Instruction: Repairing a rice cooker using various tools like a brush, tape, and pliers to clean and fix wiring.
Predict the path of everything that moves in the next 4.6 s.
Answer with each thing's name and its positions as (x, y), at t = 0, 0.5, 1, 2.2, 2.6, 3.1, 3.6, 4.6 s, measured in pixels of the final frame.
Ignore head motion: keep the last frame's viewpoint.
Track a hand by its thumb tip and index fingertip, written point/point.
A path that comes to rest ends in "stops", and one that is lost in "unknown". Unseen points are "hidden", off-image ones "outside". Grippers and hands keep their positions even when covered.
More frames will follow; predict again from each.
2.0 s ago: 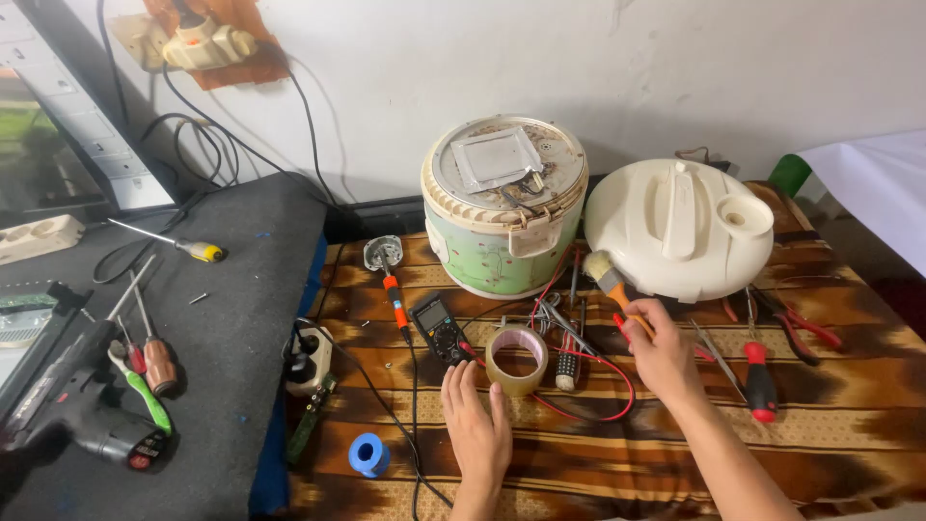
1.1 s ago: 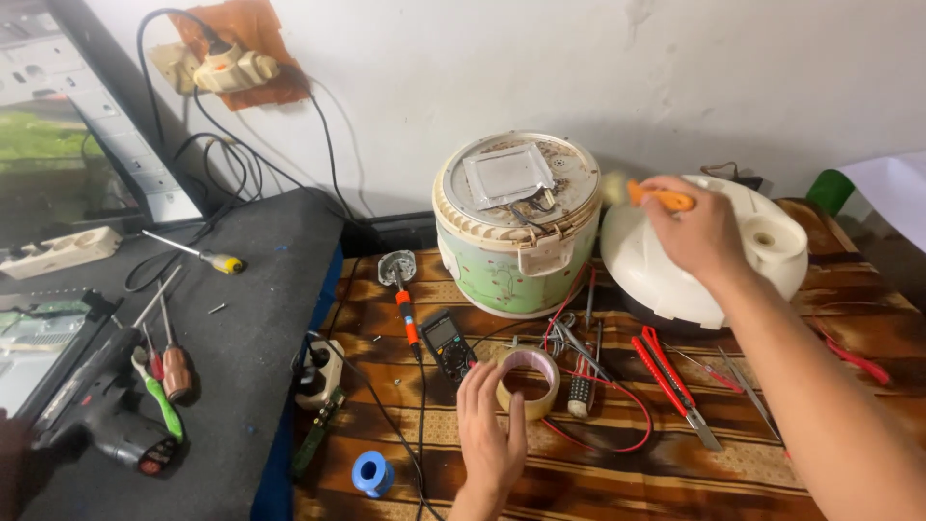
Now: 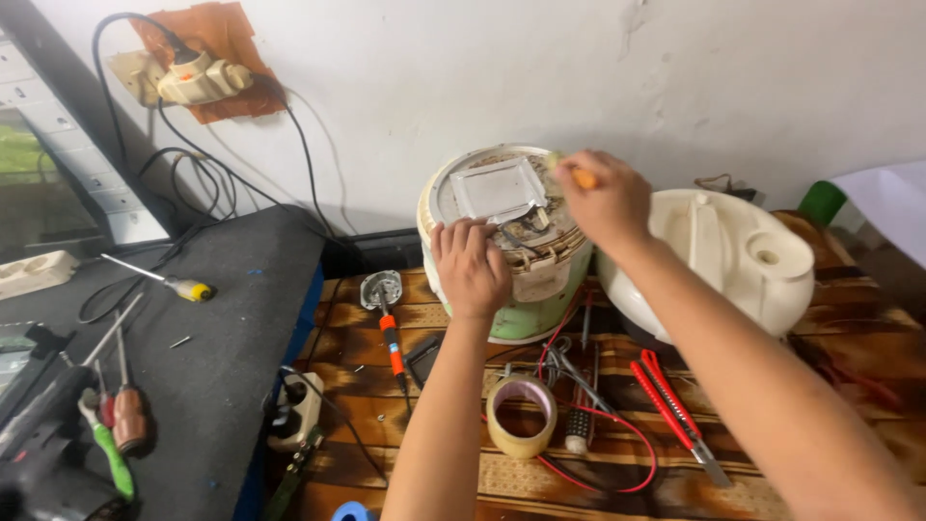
orange-handled paintbrush: (574, 172) (557, 178) (582, 176) (632, 229) (632, 272) (621, 345) (626, 371) (626, 371)
left hand: (490, 243)/(495, 233) (491, 241)/(492, 231) (490, 241)/(492, 230) (488, 243)/(492, 230) (490, 243)/(496, 231) (491, 247)/(496, 236) (492, 246)/(496, 236) (550, 251)/(547, 254)
right hand: (556, 168)/(561, 168) (544, 178)/(543, 166) (561, 173)/(564, 170) (618, 226)/(621, 237) (619, 269)/(610, 263) (612, 348)/(607, 335) (648, 383)/(636, 364) (644, 391)/(663, 365)

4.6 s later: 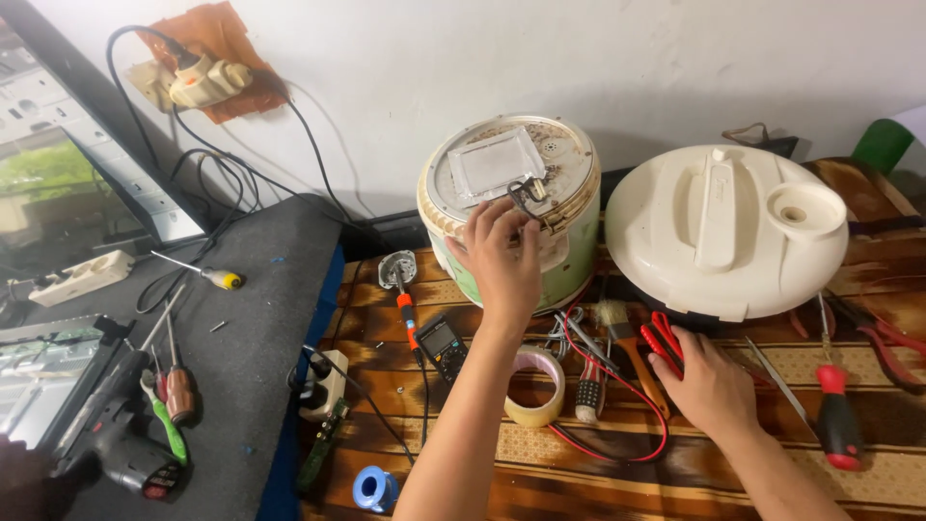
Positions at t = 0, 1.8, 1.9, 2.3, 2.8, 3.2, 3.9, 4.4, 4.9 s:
multimeter test leads: (584, 342) (584, 342) (584, 342) (584, 342) (584, 342) (588, 336) (582, 363) (602, 334) (597, 335)
right hand: (653, 360)/(674, 333) (654, 357)/(671, 329) (658, 360)/(675, 332) (655, 360)/(673, 325) (617, 388)/(611, 360) (600, 345)/(602, 340) (588, 393)/(579, 380) (617, 349)/(618, 324) (610, 345)/(607, 326)

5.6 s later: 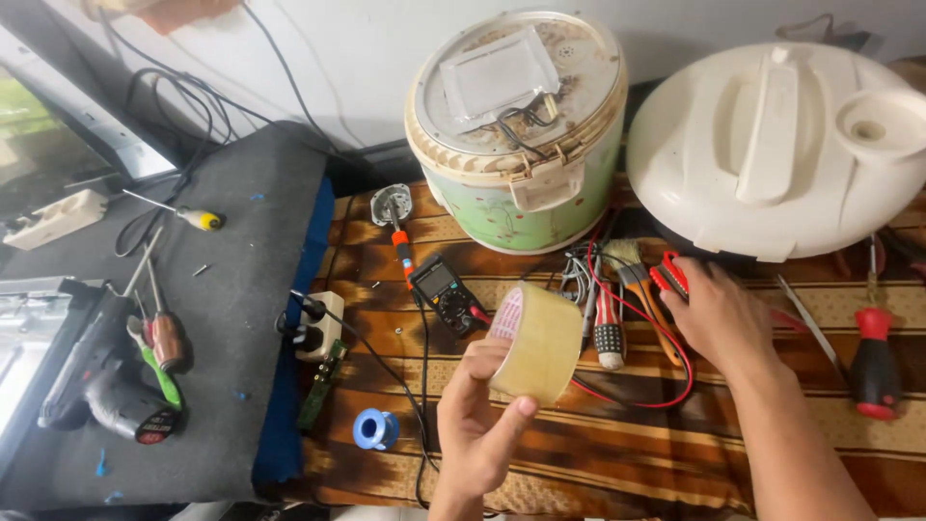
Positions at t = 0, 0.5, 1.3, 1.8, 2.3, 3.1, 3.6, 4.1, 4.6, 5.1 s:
roll of clear packing tape: (535, 343) (520, 353) (465, 189) (479, 169) (504, 183) (488, 177) (503, 183) (500, 213) (498, 228) (501, 205)
red utility knife: (670, 276) (698, 287) (619, 146) (414, 97) (507, 17) (517, 66) (480, 90) (483, 78) (506, 90) (487, 78)
left hand: (528, 400)/(518, 377) (486, 388)/(487, 366) (450, 248)/(441, 191) (462, 229)/(452, 168) (455, 241)/(470, 180) (479, 201)/(461, 211) (452, 176)/(469, 189) (435, 176)/(487, 168) (428, 206)/(453, 225) (448, 188)/(457, 215)
right hand: (665, 293)/(677, 262) (686, 270)/(729, 234) (712, 186)/(694, 146) (569, 172)/(569, 142) (568, 182)/(564, 160) (540, 202)/(552, 187) (553, 213)/(557, 173) (570, 215)/(575, 192) (569, 216)/(571, 184) (570, 211)/(568, 196)

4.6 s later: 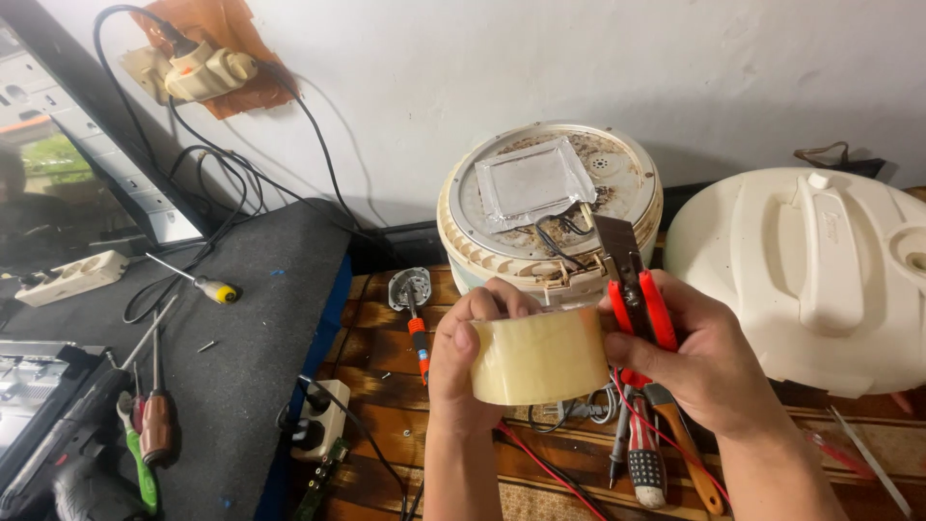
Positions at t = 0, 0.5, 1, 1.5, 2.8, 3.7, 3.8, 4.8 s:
roll of clear packing tape: (538, 355) (542, 329) (536, 331) (551, 322) (579, 321) (584, 330) (586, 332) (572, 336)
red utility knife: (634, 297) (633, 299) (638, 332) (636, 295) (682, 291) (709, 316) (716, 319) (704, 365)
left hand: (469, 330)/(488, 344) (488, 308)/(491, 331) (479, 272)/(540, 276) (470, 301)/(528, 309) (525, 273)/(561, 291) (532, 275)/(581, 298) (526, 279)/(580, 303) (507, 280)/(575, 305)
right hand: (608, 341)/(609, 306) (610, 336)/(608, 320) (597, 357)/(588, 331) (607, 337)/(605, 284) (628, 307)/(634, 286) (647, 312)/(638, 294) (642, 312)/(643, 305) (630, 332)/(629, 322)

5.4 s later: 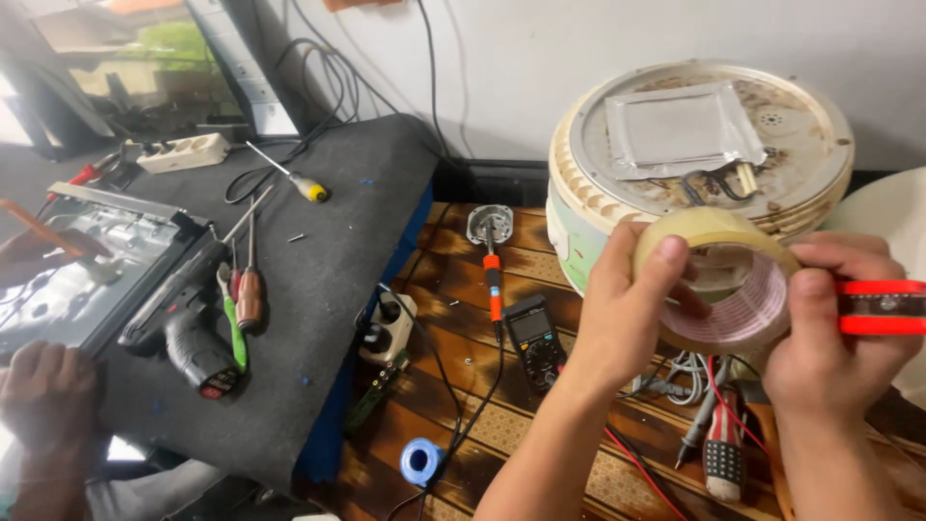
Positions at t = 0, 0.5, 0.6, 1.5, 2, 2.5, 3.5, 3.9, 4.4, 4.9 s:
roll of clear packing tape: (718, 282) (739, 285) (741, 297) (751, 303) (751, 301) (752, 301) (729, 303) (731, 293) (729, 335) (740, 275)
red utility knife: (881, 305) (841, 294) (834, 292) (781, 278) (779, 277) (816, 296) outside outside (919, 328) outside
left hand: (676, 242)/(675, 243) (721, 296)/(691, 249) (702, 268)/(693, 253) (701, 244)/(714, 270) (698, 243)/(716, 269) (703, 243)/(714, 271) (661, 246)/(702, 244) (653, 258)/(687, 248) (693, 335)/(677, 312) (729, 347)/(708, 301)
right hand: (808, 269)/(807, 253) (848, 295)/(836, 277) (846, 309)/(839, 289) (850, 279)/(827, 262) (839, 285)/(825, 274) (846, 276)/(818, 258) (819, 299)/(819, 303) (872, 295)/(834, 293) (816, 296)/(791, 292) outside

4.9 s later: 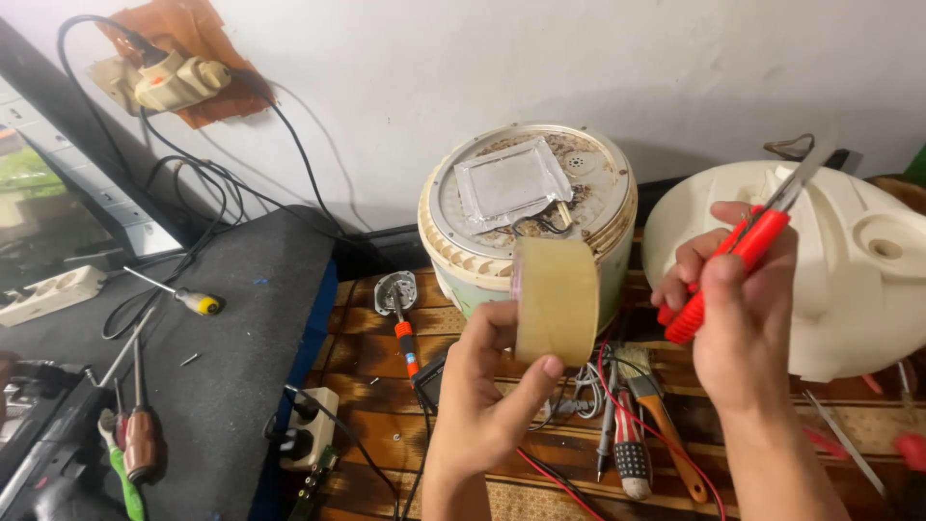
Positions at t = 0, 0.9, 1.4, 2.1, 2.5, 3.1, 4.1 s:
roll of clear packing tape: (554, 301) (505, 291) (507, 291) (506, 286) (512, 286) (514, 286) (520, 293)
red utility knife: (748, 243) (615, 309) (646, 319) (658, 314) (593, 313) (602, 315) (623, 287)
left hand: (558, 362)/(541, 326) (532, 345)/(496, 314) (540, 346)/(501, 326) (533, 338)/(501, 321) (532, 337)/(501, 321) (536, 336)/(506, 318) (542, 337)/(510, 308)
right hand: (721, 261)/(716, 220) (624, 336)/(597, 283) (626, 338)/(589, 304) (603, 321)/(576, 291) (617, 326)/(588, 294) (606, 324)/(580, 282) (625, 308)/(602, 250)

